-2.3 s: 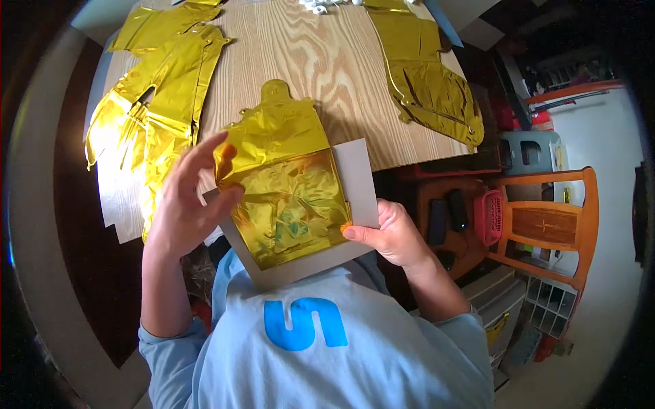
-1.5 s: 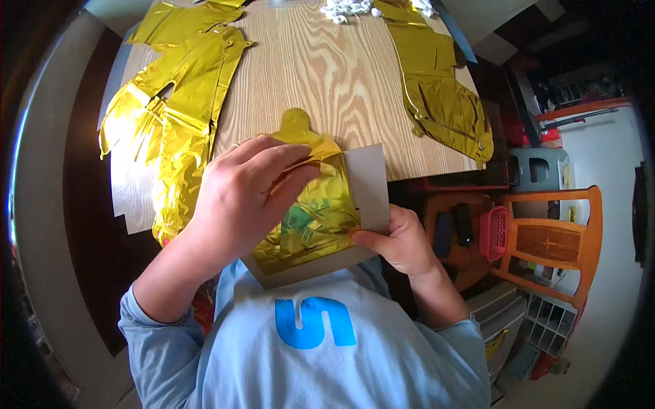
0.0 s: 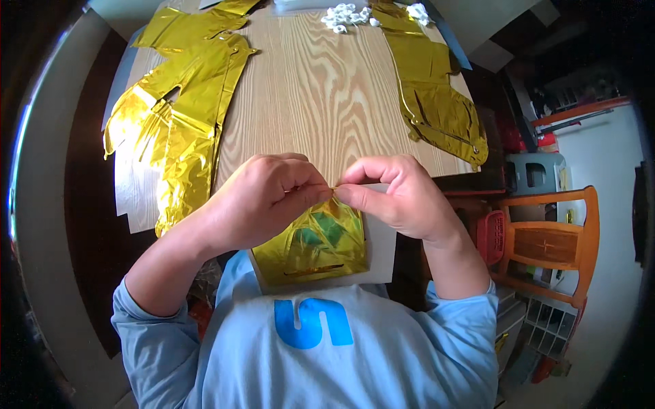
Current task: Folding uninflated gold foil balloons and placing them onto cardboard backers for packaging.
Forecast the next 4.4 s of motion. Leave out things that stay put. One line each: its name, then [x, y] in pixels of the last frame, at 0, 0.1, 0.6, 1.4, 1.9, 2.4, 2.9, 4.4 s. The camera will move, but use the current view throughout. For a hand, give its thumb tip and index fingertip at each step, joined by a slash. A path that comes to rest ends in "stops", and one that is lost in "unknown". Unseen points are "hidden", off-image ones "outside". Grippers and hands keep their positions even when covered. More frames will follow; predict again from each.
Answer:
gold foil balloon: [310, 233] [307, 233] [314, 230] [318, 222] [325, 148] [323, 147] [323, 147] [319, 145]
white cardboard backer: [323, 239] [318, 238] [315, 233] [308, 243] [327, 162] [320, 155] stops
left hand: [322, 193]/[317, 193] [320, 193]/[315, 192] [281, 209]/[282, 167] [262, 174]/[264, 141] [318, 146]/[305, 106] [354, 169]/[332, 112] [336, 171]/[309, 118] [358, 158]/[328, 105]
right hand: [335, 196]/[336, 192] [335, 194]/[337, 194] [361, 186]/[361, 193] [369, 160]/[365, 165] [342, 109]/[348, 115] [342, 109]/[349, 116] [340, 109]/[348, 116] [315, 159]/[317, 109]

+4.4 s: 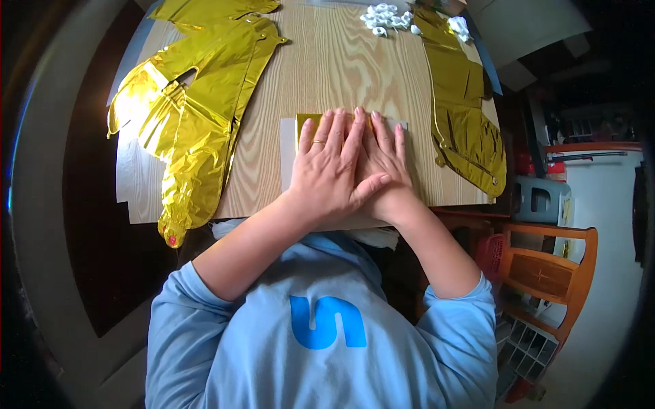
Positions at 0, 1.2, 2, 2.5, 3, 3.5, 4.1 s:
gold foil balloon: [343, 156] [340, 157] [345, 158] [347, 157] [345, 159] [342, 157] [327, 149]
white cardboard backer: [345, 174] [345, 174] [345, 174] [347, 185] [484, 188] [348, 107] [323, 133]
left hand: [383, 178]/[360, 116] [342, 169]/[331, 122] [349, 168]/[331, 117] [350, 157]/[331, 116] [346, 163]/[326, 117] [343, 162]/[320, 114] [297, 121]/[290, 93]
right hand: [336, 169]/[345, 117] [338, 169]/[347, 118] [428, 184]/[431, 177] [400, 218]/[387, 217] [521, 231]/[514, 222] [393, 146]/[400, 155] [369, 119]/[370, 94]

